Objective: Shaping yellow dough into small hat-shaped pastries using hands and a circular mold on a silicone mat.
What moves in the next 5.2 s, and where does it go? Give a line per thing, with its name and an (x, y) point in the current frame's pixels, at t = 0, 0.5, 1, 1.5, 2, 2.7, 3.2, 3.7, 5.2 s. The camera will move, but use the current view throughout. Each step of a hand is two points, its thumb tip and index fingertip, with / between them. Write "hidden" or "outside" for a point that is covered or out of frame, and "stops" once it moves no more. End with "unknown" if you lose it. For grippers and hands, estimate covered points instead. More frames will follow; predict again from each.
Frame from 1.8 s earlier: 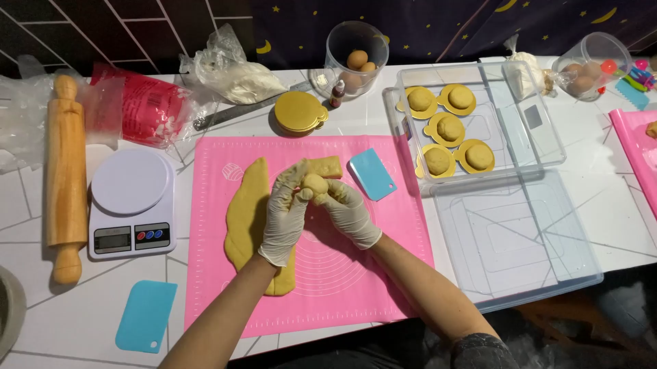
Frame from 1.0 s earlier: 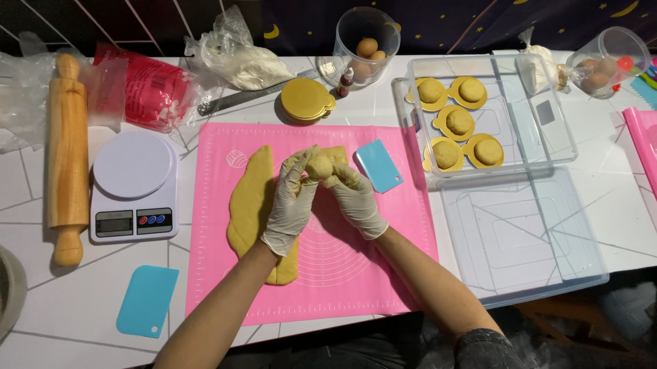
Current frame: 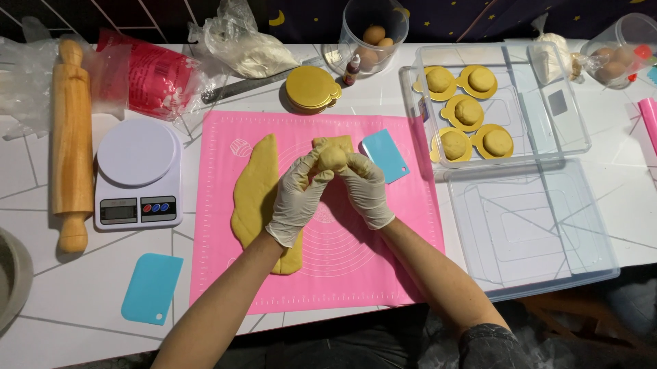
yellow dough ball: (333, 157) (335, 163) (336, 164) (325, 157) (322, 163) (332, 159) (327, 160) (329, 166) (314, 164)
left hand: (335, 170)/(324, 149) (340, 176)/(328, 159) (332, 173)/(317, 153) (314, 161)/(316, 146) (335, 176)/(319, 150) (334, 171)/(325, 144) (329, 163)/(325, 152) (331, 165)/(328, 157) (331, 169)/(313, 153)
right hand: (334, 160)/(335, 161) (323, 178)/(340, 140) (327, 166)/(327, 166) (322, 173)/(322, 172) (323, 174)/(328, 165) (328, 155)/(327, 158) (333, 159)/(335, 160) (339, 149)/(337, 156) (326, 172)/(328, 146)

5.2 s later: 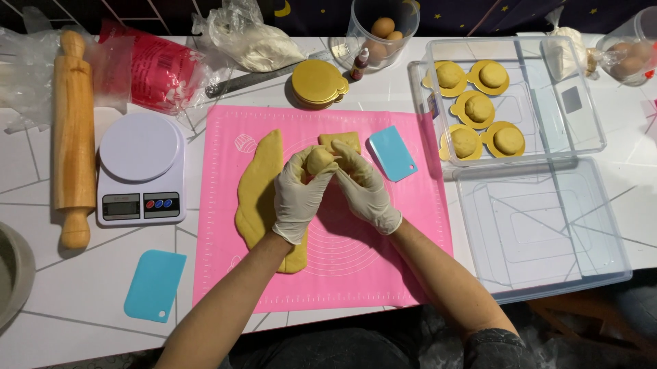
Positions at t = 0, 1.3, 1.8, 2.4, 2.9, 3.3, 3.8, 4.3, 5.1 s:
yellow dough ball: (320, 160) (346, 153) (341, 167) (336, 169) (316, 157) (342, 155) (340, 156) (335, 160) (334, 155)
left hand: (338, 166)/(320, 148) (338, 171)/(333, 159) (339, 173)/(332, 164) (350, 185)/(326, 148) (328, 162)/(319, 161) (331, 178)/(338, 159) (340, 168)/(331, 146) (339, 170)/(332, 153) (329, 159)/(322, 142)
right hand: (333, 169)/(335, 142) (347, 153)/(353, 138) (327, 179)/(332, 160) (335, 171)/(335, 165) (326, 171)/(331, 146) (328, 167)/(339, 152) (338, 163)/(342, 142) (328, 180)/(336, 137) (334, 163)/(340, 151)

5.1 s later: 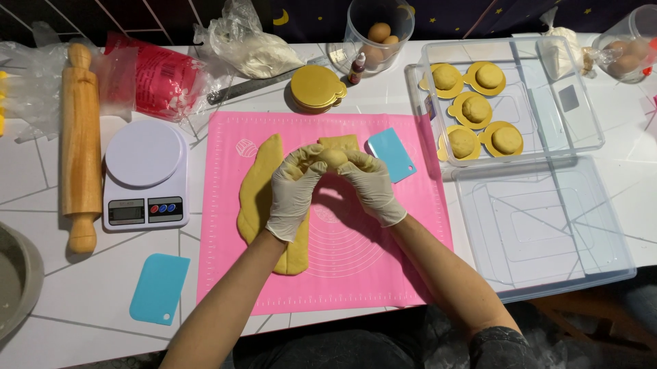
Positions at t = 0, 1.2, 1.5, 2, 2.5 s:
yellow dough ball: (332, 158) (326, 160) (355, 177) (349, 175) hidden
left hand: (327, 161)/(319, 145) (332, 163)/(327, 152) (365, 176)/(363, 156) (346, 158)/(332, 97) (367, 152)/(363, 82)
right hand: (332, 165)/(338, 154) (359, 150)/(347, 134) (386, 143)/(353, 111) (360, 121)/(338, 70) (396, 105)/(361, 51)

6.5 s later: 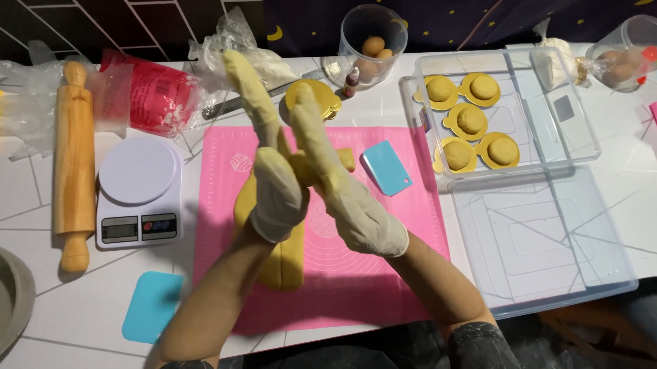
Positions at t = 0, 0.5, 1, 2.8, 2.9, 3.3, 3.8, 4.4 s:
yellow dough ball: (304, 170) (310, 175) (305, 183) (302, 196) (326, 197) (308, 190) (317, 195) (352, 189)
left hand: (281, 164)/(264, 84) (316, 172)/(289, 99) (295, 160)/(273, 100) (294, 186)/(285, 106) (307, 186)/(299, 109) (271, 186)/(267, 76) (291, 188)/(269, 83) (340, 197)/(321, 116)
right hand: (326, 160)/(298, 112) (328, 194)/(306, 104) (311, 172)/(292, 108) (324, 195)/(293, 135) (337, 206)/(318, 120) (338, 192)/(336, 174) (321, 175)/(310, 100) (368, 165)/(357, 92)

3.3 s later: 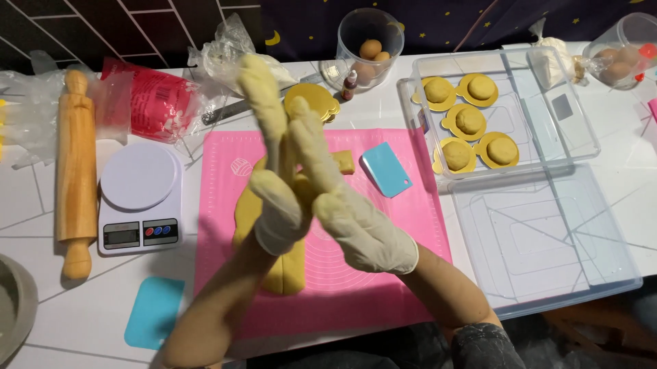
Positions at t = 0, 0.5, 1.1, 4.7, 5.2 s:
yellow dough ball: (305, 192) (315, 196) (349, 190) hidden hidden
left hand: (268, 188)/(262, 81) (288, 189)/(264, 87) (337, 198)/(317, 118) (350, 276)/(350, 154) (347, 231)/(342, 141)
right hand: (336, 193)/(333, 176) (318, 176)/(306, 103) (363, 166)/(351, 94) (344, 169)/(327, 127) (358, 161)/(331, 130)

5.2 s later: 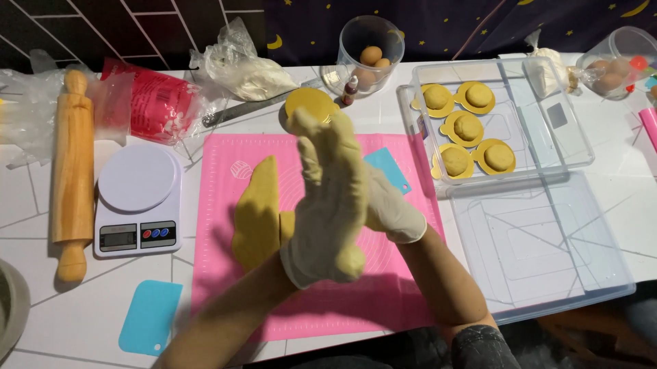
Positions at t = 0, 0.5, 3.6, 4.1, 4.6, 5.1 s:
yellow dough ball: hidden hidden (350, 196) (327, 194) (304, 191) (345, 154)
left hand: (351, 234)/(349, 145) (338, 238)/(323, 119) (335, 218)/(319, 124) (343, 226)/(336, 133) (253, 149)/(240, 72) (358, 180)/(344, 121)
right hand: (361, 165)/(335, 134) (328, 164)/(321, 100) (358, 168)/(330, 105) (360, 159)/(339, 93) (300, 205)/(277, 188) (377, 127)/(352, 175)

